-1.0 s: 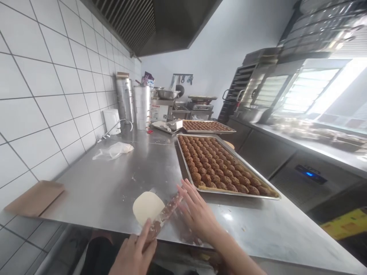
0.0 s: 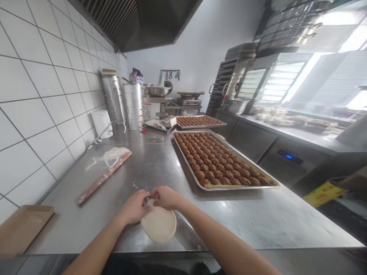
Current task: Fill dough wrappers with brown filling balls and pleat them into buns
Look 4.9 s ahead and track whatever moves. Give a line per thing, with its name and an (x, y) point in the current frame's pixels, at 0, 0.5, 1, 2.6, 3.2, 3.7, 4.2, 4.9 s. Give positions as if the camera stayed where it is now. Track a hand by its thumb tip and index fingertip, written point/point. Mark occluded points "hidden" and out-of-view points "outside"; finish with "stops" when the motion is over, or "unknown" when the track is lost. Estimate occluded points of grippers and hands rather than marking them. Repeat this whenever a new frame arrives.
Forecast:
stack of round dough wrappers: (159, 222) (162, 224) (184, 224) (199, 214) (179, 187) stops
white dough wrapper: hidden hidden (155, 218) (166, 225) (159, 193) (179, 221) (181, 219) (173, 209)
left hand: (151, 208)/(151, 202) (154, 212)/(156, 215) (152, 203)/(153, 201) (168, 206)/(169, 211) (160, 188)/(165, 187) (171, 209)/(170, 212) (166, 212)/(170, 207) (155, 207)/(160, 198)
right hand: (157, 204)/(153, 200) (165, 211)/(160, 205) (188, 211)/(189, 215) (202, 202)/(197, 201) (179, 189)/(165, 193) (185, 220)/(178, 208) (190, 205)/(180, 210) (173, 192)/(170, 198)

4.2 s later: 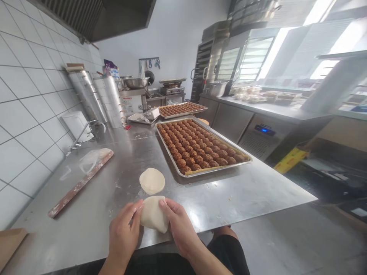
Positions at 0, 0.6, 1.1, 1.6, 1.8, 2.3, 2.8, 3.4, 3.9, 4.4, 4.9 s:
white dough wrapper: (154, 213) (143, 205) (142, 204) (137, 214) (140, 217) (145, 220) (145, 225) (148, 232) (151, 236) (149, 235) (149, 237)
left hand: (140, 209)/(144, 203) (126, 206)/(130, 197) (122, 210)/(127, 203) (125, 201)/(127, 194) (127, 205)/(131, 202) (136, 202)/(138, 208) (138, 205)/(140, 215) (144, 213)/(143, 216) (146, 217)/(145, 223) (140, 216)/(140, 229) (142, 217)/(145, 221)
right hand: (160, 198)/(153, 204) (142, 188)/(140, 194) (142, 184)/(142, 191) unknown

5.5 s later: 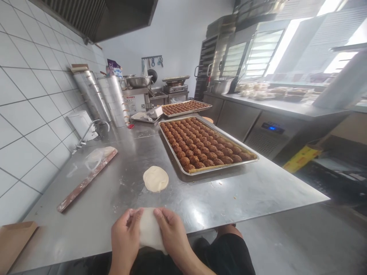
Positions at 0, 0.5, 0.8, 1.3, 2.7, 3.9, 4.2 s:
white dough wrapper: (150, 229) (153, 231) (150, 231) (152, 231) (161, 213) (167, 224) (159, 223)
brown filling ball: (190, 167) (190, 167) (190, 167) (190, 167) (190, 167) (185, 167) (152, 196)
left hand: (144, 211)/(143, 221) (141, 211)/(143, 224) (142, 212)/(142, 221) (141, 213)/(144, 223) (163, 246)/(169, 231) (184, 169)/(186, 162) (153, 197)/(153, 187)
right hand: (155, 208)/(153, 222) (157, 208)/(154, 221) (153, 209)/(150, 221) (157, 208)/(154, 221) (170, 206)/(166, 193) (172, 212)/(164, 209) (165, 205)/(159, 201)

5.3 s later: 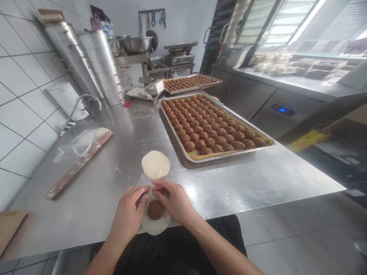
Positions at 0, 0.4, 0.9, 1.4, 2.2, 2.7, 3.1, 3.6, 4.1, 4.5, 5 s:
white dough wrapper: (155, 217) (156, 222) (159, 221) (159, 221) (162, 223) (164, 222) (166, 222) (166, 221) (169, 220) stops
brown filling ball: (155, 209) (155, 213) (158, 212) (159, 213) (161, 216) (163, 214) (165, 215) (165, 214) (167, 212) (168, 213) (169, 215)
left hand: (148, 197)/(152, 192) (152, 202)/(155, 204) (152, 206)/(157, 204) (154, 206)/(160, 200) (156, 207)/(165, 200) (157, 208)/(164, 206) (160, 208)/(167, 206) (159, 208)/(168, 203) (160, 209)/(167, 208) (162, 210)/(168, 207) (163, 210)/(172, 203)
right hand: (156, 192)/(151, 185) (161, 199)/(157, 199) (164, 201)/(160, 204) (165, 203)/(161, 208) (168, 205)/(162, 208) (169, 207)/(164, 206) (170, 209)/(163, 205) (172, 208)/(165, 205) (174, 205)/(169, 208) (174, 205)/(170, 208) (175, 210)/(167, 206)

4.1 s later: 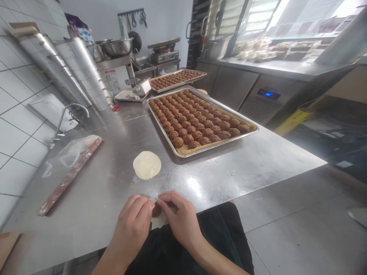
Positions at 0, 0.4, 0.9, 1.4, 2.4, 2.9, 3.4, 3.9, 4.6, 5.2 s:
white dough wrapper: (158, 217) (159, 215) (158, 216) (159, 210) (159, 211) (162, 211) (166, 227) (169, 232) (169, 229) (173, 227)
brown filling ball: (156, 210) (157, 211) (157, 213) (160, 211) (159, 214) (161, 214) (163, 227) (168, 232) (166, 228) hidden
left hand: (149, 208)/(155, 205) (150, 208)/(156, 205) (152, 208)/(160, 200) (153, 209)/(159, 207) (155, 210)/(164, 201) (155, 211)/(163, 208) (155, 225)/(165, 221) (156, 230)/(167, 226) (154, 229)/(167, 223) (158, 233)/(172, 224)
right hand: (161, 202)/(157, 205) (162, 202)/(158, 205) (163, 207)/(155, 204) (163, 205)/(159, 205) (164, 207)/(158, 208) (171, 206)/(163, 204) (166, 202)/(155, 215) (164, 208)/(160, 221) (163, 206)/(158, 216) (170, 203)/(161, 218)

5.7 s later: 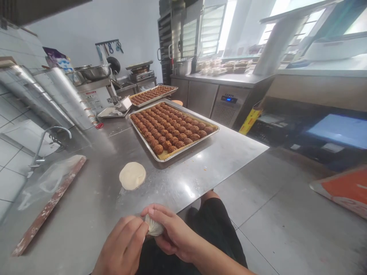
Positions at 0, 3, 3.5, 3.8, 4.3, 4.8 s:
white dough wrapper: (154, 225) hidden hidden hidden (100, 180) (100, 180)
white dough wrapper: hidden hidden hidden hidden (134, 222) (126, 210)

